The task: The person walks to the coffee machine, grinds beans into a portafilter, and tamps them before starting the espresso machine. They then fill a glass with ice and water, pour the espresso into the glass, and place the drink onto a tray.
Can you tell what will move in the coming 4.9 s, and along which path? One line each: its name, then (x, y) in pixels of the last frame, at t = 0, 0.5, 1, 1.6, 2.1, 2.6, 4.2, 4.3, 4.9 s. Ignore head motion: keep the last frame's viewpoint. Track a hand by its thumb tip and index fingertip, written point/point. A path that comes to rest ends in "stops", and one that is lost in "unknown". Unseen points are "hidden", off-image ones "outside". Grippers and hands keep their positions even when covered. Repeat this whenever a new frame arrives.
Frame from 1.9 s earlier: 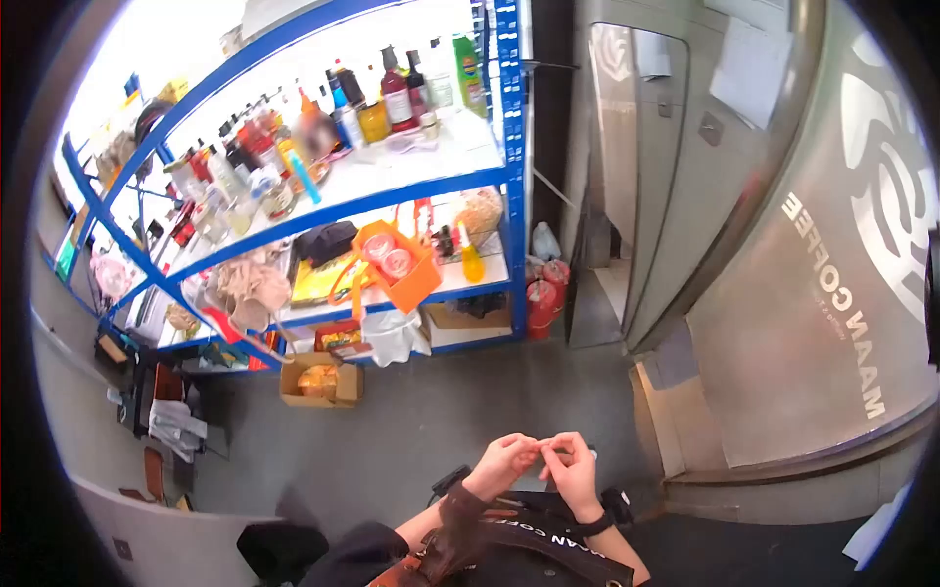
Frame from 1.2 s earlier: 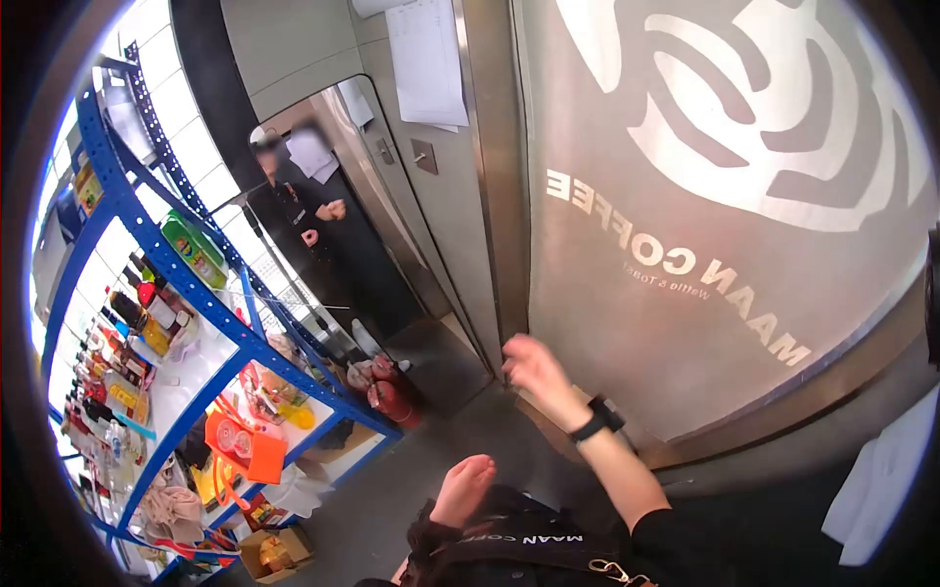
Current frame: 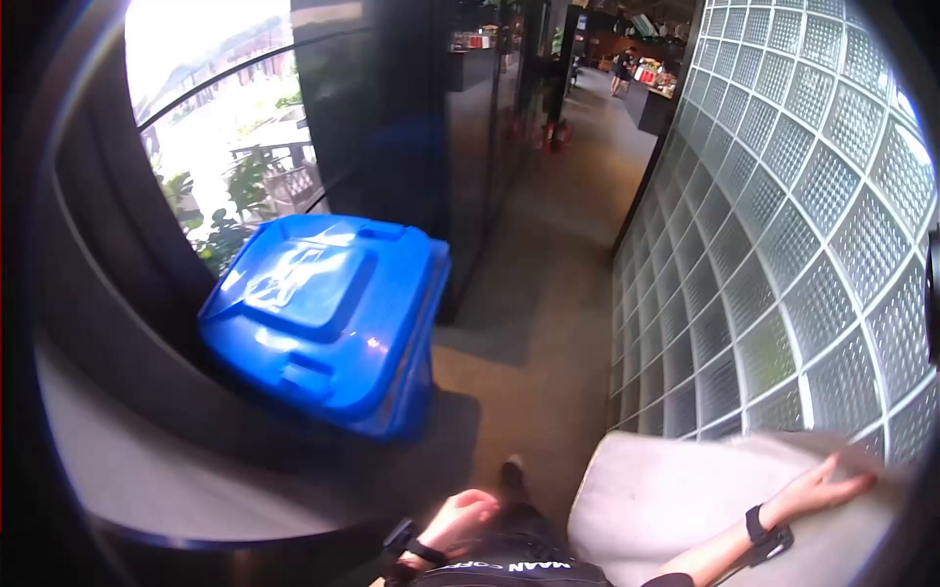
beige door curtain with MAAN COFFEE logo: (705, 506) (746, 351) hidden hidden hidden hidden hidden hidden hidden
left hand: (489, 504)/(493, 506) (589, 314)/(591, 316) (579, 196)/(583, 200) (591, 148)/(593, 152) (588, 118)/(589, 120) (619, 111)/(621, 112) (663, 104)/(664, 104) (661, 107)/(662, 108) (692, 112)/(693, 114)
right hand: (843, 455)/(869, 475) (651, 275)/(647, 272) (589, 189)/(589, 190) (602, 142)/(600, 142) (598, 113)/(597, 113) (626, 108)/(625, 108) (667, 101)/(666, 102) (668, 102)/(666, 102) (694, 112)/(695, 112)

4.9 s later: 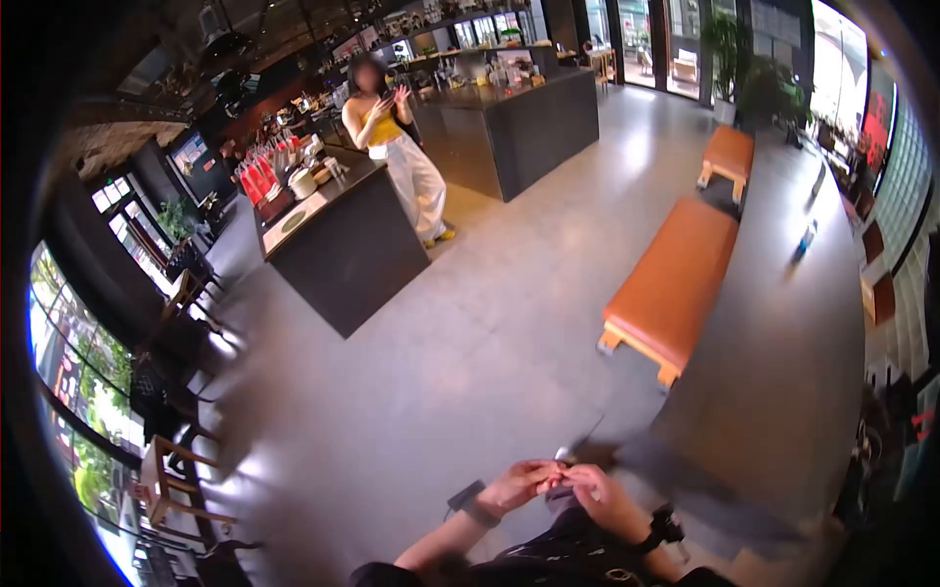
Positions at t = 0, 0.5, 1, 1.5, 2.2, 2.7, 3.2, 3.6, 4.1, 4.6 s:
left hand: (547, 466)/(559, 466) (485, 262)/(492, 262) (519, 147)/(523, 152) (490, 111)/(492, 114) (446, 96)/(447, 97) (393, 98)/(394, 98) (372, 106)/(373, 107) (355, 109)/(355, 110) (334, 116)/(335, 117) (332, 113)/(332, 113)
right hand: (577, 487)/(572, 471) (509, 241)/(497, 237) (526, 139)/(519, 137) (499, 104)/(494, 106) (446, 92)/(443, 92) (397, 96)/(394, 96) (374, 100)/(373, 101) (357, 106)/(356, 107) (337, 113)/(337, 115) (334, 108)/(333, 110)

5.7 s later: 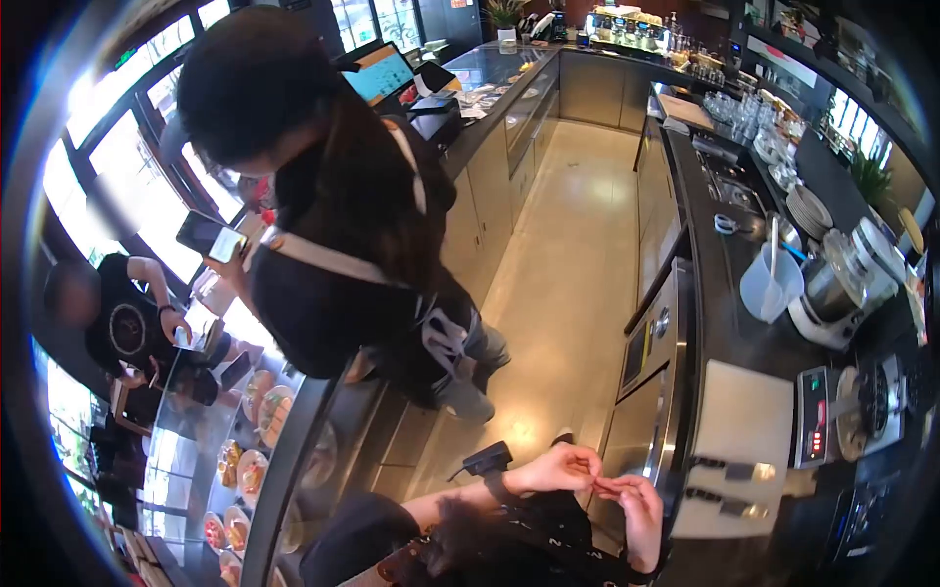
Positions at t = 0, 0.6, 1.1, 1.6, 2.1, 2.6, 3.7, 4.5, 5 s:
left hand: (592, 484)/(595, 476) (624, 200)/(629, 207) (622, 137)/(623, 143) (581, 109)/(584, 112) (547, 103)/(547, 106) (527, 89)/(529, 90) (524, 92)/(524, 94) (584, 66)/(588, 67) (592, 61)/(593, 62)
right hand: (625, 491)/(616, 480) (624, 211)/(620, 200) (634, 119)/(625, 127) (590, 100)/(580, 103) (556, 95)/(550, 100) (532, 81)/(530, 83) (526, 84)/(525, 86) (584, 61)/(580, 62) (600, 64)/(598, 66)

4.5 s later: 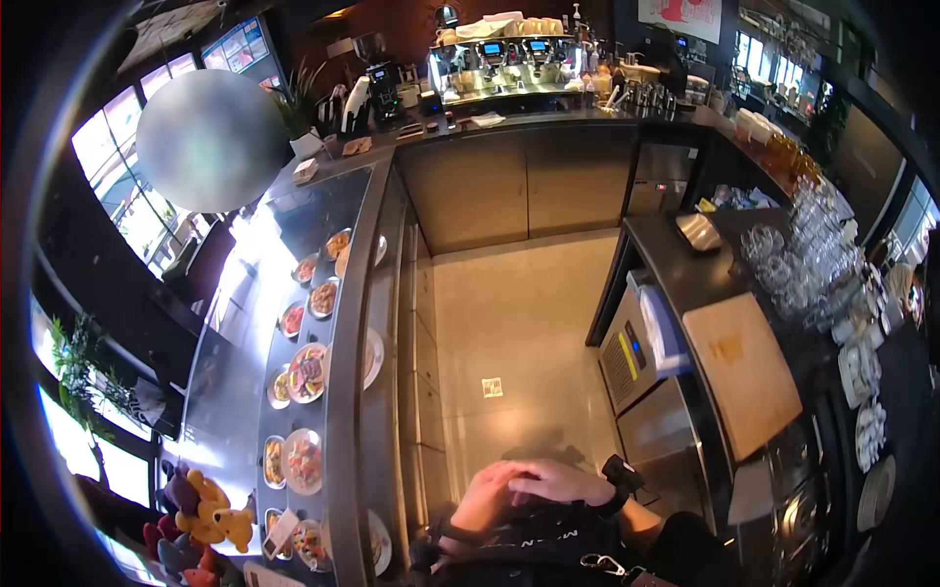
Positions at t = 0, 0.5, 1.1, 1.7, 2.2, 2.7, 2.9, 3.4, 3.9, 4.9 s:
black-handled portafilter: hidden hidden (493, 65) (482, 66) (472, 65) (463, 76) (438, 77) (389, 95) (385, 101) (388, 109)
left hand: (514, 476)/(529, 470) (502, 271)/(506, 269) (492, 167)/(493, 168) (456, 123)/(459, 124) (435, 125)/(437, 126) (436, 115)/(439, 116) (426, 115)/(428, 116) (393, 145)/(383, 142) (396, 153)/(378, 147) (389, 136)/(379, 138)
right hand: (512, 485)/(495, 480) (527, 270)/(521, 272) (538, 143)/(532, 146) (491, 76)/(487, 79) (475, 74)/(474, 77) (462, 93)/(464, 94) (439, 94)/(442, 94) (387, 104)/(388, 105) (382, 106)/(384, 107) (409, 115)/(408, 116)

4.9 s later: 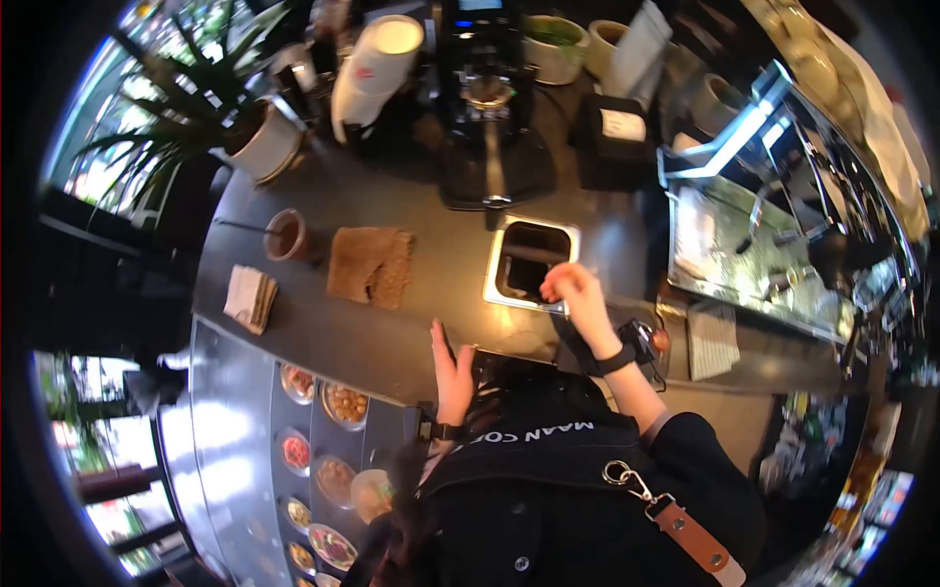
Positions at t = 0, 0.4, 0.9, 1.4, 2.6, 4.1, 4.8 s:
flat cleaning brush with brown bristles: (668, 305) (668, 305) (670, 312) (667, 340) (503, 298) (425, 414) (389, 356)
left hand: (467, 348)/(436, 322) (485, 292)/(488, 285) (493, 294)/(488, 280) (414, 347)/(414, 336) (350, 395)/(343, 380) (336, 421)/(327, 409) (388, 384)/(382, 372)
right hand: (558, 278)/(551, 278) (681, 323)/(681, 320) (665, 355)/(677, 357) (690, 345)/(694, 332) (528, 324)/(533, 322) (452, 409)/(445, 409) (425, 364)/(421, 363)

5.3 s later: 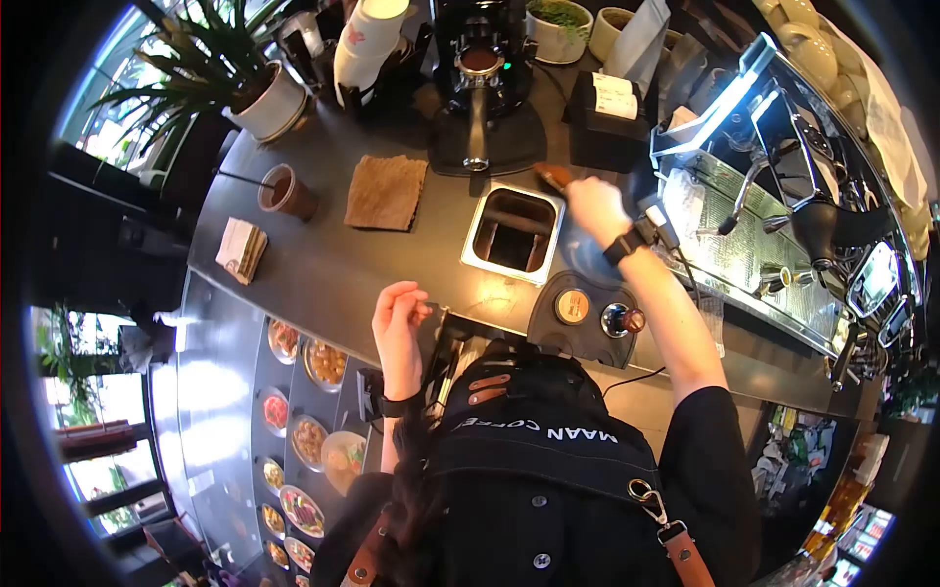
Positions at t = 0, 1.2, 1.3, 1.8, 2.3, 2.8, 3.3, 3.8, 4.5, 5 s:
black-handled portafilter: (477, 106) (477, 106) (478, 98) (479, 103) (479, 150) (486, 255) (489, 263) (492, 259) stops
flat cleaning brush with brown bristles: (570, 188) (597, 200) stops
round wood-topped coffee distributor: (573, 305) (573, 305) (573, 305) (573, 306) (572, 308) (556, 255) (498, 221) (495, 221) (493, 221) (501, 220)
left hand: (408, 296)/(410, 286) (472, 143)/(454, 142) (481, 131)/(471, 135) (496, 122)/(491, 130) (496, 177)/(492, 184) (500, 290)/(495, 296) (504, 295)/(498, 299) (507, 293)/(499, 296) stops
right hand: (578, 193)/(581, 198) (588, 305)/(589, 282) (575, 315)/(582, 289) (568, 323)/(577, 296) (571, 326)/(578, 288) (551, 277)/(564, 232) (503, 240)/(500, 192) (505, 239)/(496, 193) (499, 240)/(488, 197) (522, 236)/(502, 202)

